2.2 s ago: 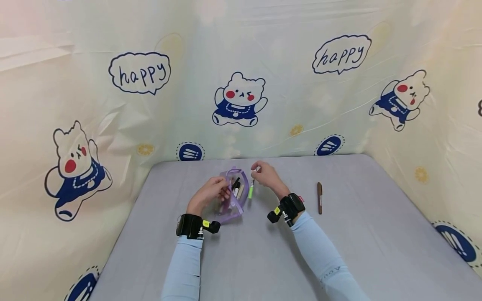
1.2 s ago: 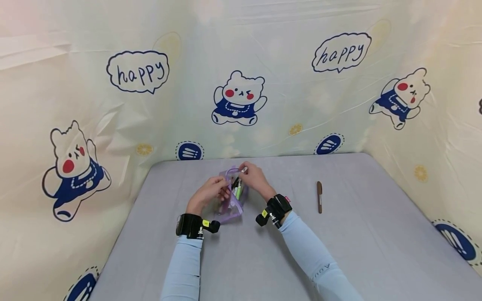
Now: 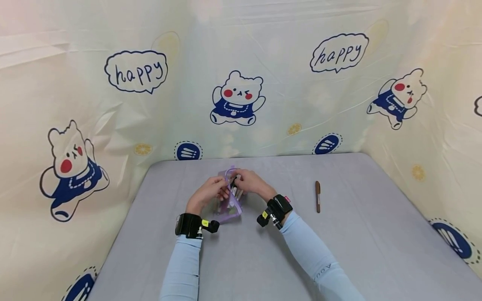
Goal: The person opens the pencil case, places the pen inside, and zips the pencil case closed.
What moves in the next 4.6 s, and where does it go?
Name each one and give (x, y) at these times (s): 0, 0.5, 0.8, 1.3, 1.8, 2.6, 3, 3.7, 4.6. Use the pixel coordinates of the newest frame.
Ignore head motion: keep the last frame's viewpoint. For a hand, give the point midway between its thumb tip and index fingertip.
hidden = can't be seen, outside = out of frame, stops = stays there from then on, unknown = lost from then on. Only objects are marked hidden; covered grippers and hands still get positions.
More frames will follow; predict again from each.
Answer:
brown pen: (318, 196) (318, 196) (318, 196) (318, 196) (318, 196) (314, 198) (315, 199) (302, 189) (260, 186)
right hand: (226, 180) (240, 177) (249, 177) (270, 182) (290, 185) (307, 193) (307, 192) (290, 179) (247, 179)

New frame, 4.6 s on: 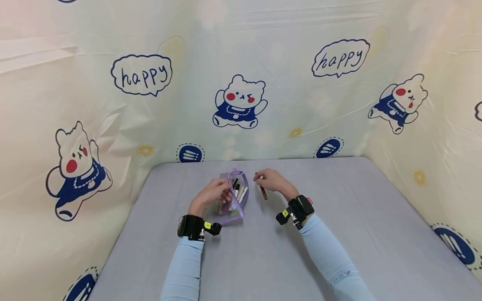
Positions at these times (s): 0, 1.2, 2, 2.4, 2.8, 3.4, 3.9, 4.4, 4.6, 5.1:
brown pen: (262, 188) (240, 191) (237, 191) (237, 189) (237, 189) hidden hidden hidden hidden hidden
left hand: (223, 189) (223, 188) (223, 188) (223, 188) (226, 189) (234, 207) (237, 220) stops
right hand: (249, 181) (232, 182) (232, 185) (236, 187) (241, 203) (243, 212) (242, 215) (242, 217) (242, 218) (241, 211)

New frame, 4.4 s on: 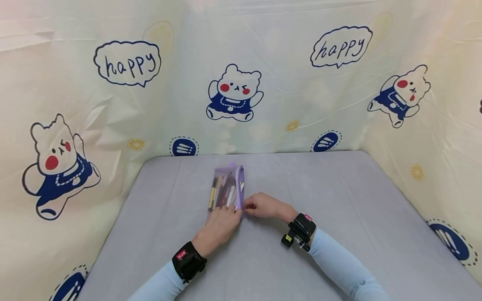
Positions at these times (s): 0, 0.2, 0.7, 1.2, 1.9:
left hand: (229, 218) (229, 219) (228, 220) (228, 223) (229, 228)
right hand: (236, 214) (236, 215) (236, 208) (237, 197) (241, 178)

